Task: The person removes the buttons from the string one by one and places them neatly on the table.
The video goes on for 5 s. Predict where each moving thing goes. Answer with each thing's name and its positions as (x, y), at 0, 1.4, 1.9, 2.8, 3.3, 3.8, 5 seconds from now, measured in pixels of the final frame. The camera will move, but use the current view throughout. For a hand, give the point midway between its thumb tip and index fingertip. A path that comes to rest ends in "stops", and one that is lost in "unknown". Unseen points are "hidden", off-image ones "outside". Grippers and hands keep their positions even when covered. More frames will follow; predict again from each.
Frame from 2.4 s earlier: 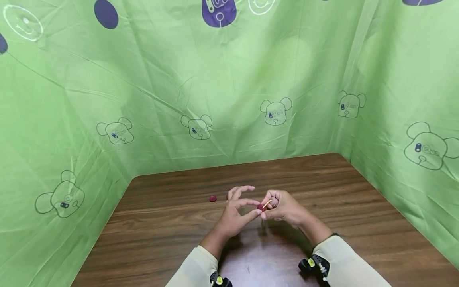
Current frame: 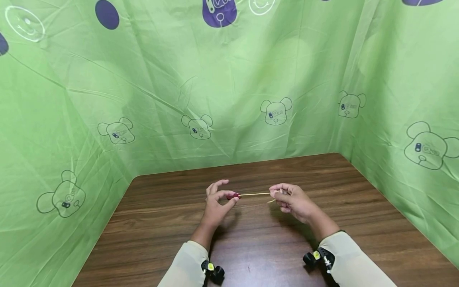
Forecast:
yellow string: (256, 194) (277, 203) (277, 201) (278, 201) (279, 201) (276, 201) (269, 204)
dark red button: (235, 195) (233, 193) (240, 192) (246, 195) stops
left hand: (236, 199) (232, 197) (238, 196) (244, 197) (245, 198) (240, 194) (256, 197)
right hand: (270, 194) (279, 188) (280, 186) (281, 186) (280, 188) (277, 188) (270, 195)

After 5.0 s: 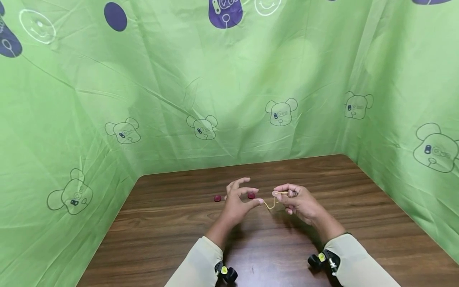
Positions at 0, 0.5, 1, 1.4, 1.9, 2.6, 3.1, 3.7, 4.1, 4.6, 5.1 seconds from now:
yellow string: (273, 205) (270, 205) (270, 205) (269, 205) (269, 205) (269, 198) (269, 196) (265, 195) (263, 194) stops
light pink button: hidden hidden (269, 198) (268, 200) (266, 200) (265, 200) (263, 199) (254, 196) (250, 197) (245, 196) (239, 196)
left hand: (260, 198) (265, 199) (266, 201) (267, 202) (267, 201) (266, 201) (264, 201) (255, 199) (251, 199) (244, 200) (239, 199)
right hand: (275, 195) (270, 197) (268, 199) (268, 200) (267, 200) (267, 201) (268, 200) (276, 197) stops

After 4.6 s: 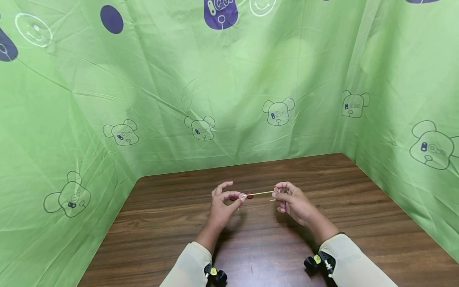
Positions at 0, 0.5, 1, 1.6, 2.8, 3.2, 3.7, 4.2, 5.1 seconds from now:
yellow string: (260, 193) (258, 193) (257, 193) (255, 193) (270, 206) stops
light pink button: (242, 196) (236, 196) (234, 196) (225, 198) (216, 204) (214, 207) stops
left hand: (242, 200) (237, 199) (233, 199) (224, 201) (214, 206) (212, 209) stops

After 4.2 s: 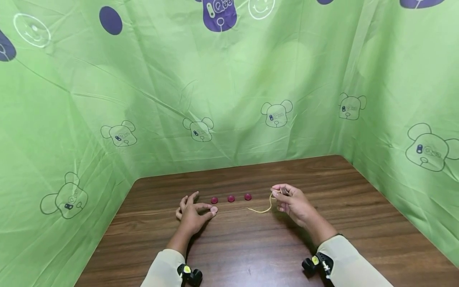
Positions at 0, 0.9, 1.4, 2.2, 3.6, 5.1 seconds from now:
left hand: (212, 212) (211, 212) (210, 211) (209, 207) (237, 200) (258, 200)
right hand: (272, 193) (272, 193) (272, 194) (270, 194) (269, 195) (263, 200)

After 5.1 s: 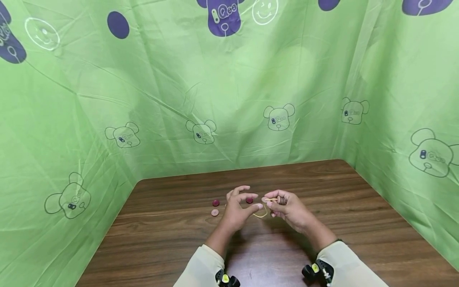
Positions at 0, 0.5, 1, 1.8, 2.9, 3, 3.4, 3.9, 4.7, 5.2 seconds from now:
yellow string: (266, 212) (262, 214) (262, 214) (261, 213) (261, 199) (260, 199) (260, 198) stops
light pink button: (265, 200) (262, 204) (262, 205) (261, 205) (253, 201) (253, 200) (249, 199) (248, 199) (244, 199) (242, 198)
left hand: (260, 202) (261, 204) (262, 205) (262, 206) (254, 203) (253, 203) (250, 201) (249, 201) (245, 201) (243, 200)
right hand: (265, 203) (263, 207) (263, 206) (263, 206) (268, 201) (268, 201) (269, 199) (273, 194) stops

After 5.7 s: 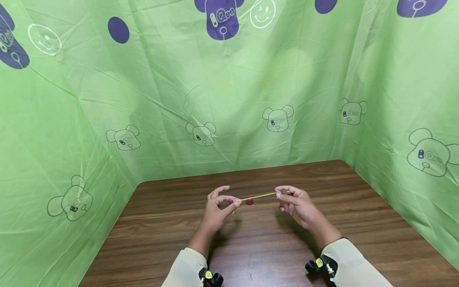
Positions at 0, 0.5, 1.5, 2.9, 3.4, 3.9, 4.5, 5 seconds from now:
yellow string: (258, 197) (257, 196) (260, 199) (280, 211) stops
light pink button: (237, 202) (232, 203) (229, 206) (232, 211) stops
left hand: (238, 205) (233, 205) (228, 209) (231, 214) (232, 215) (232, 215) (230, 211) (231, 210)

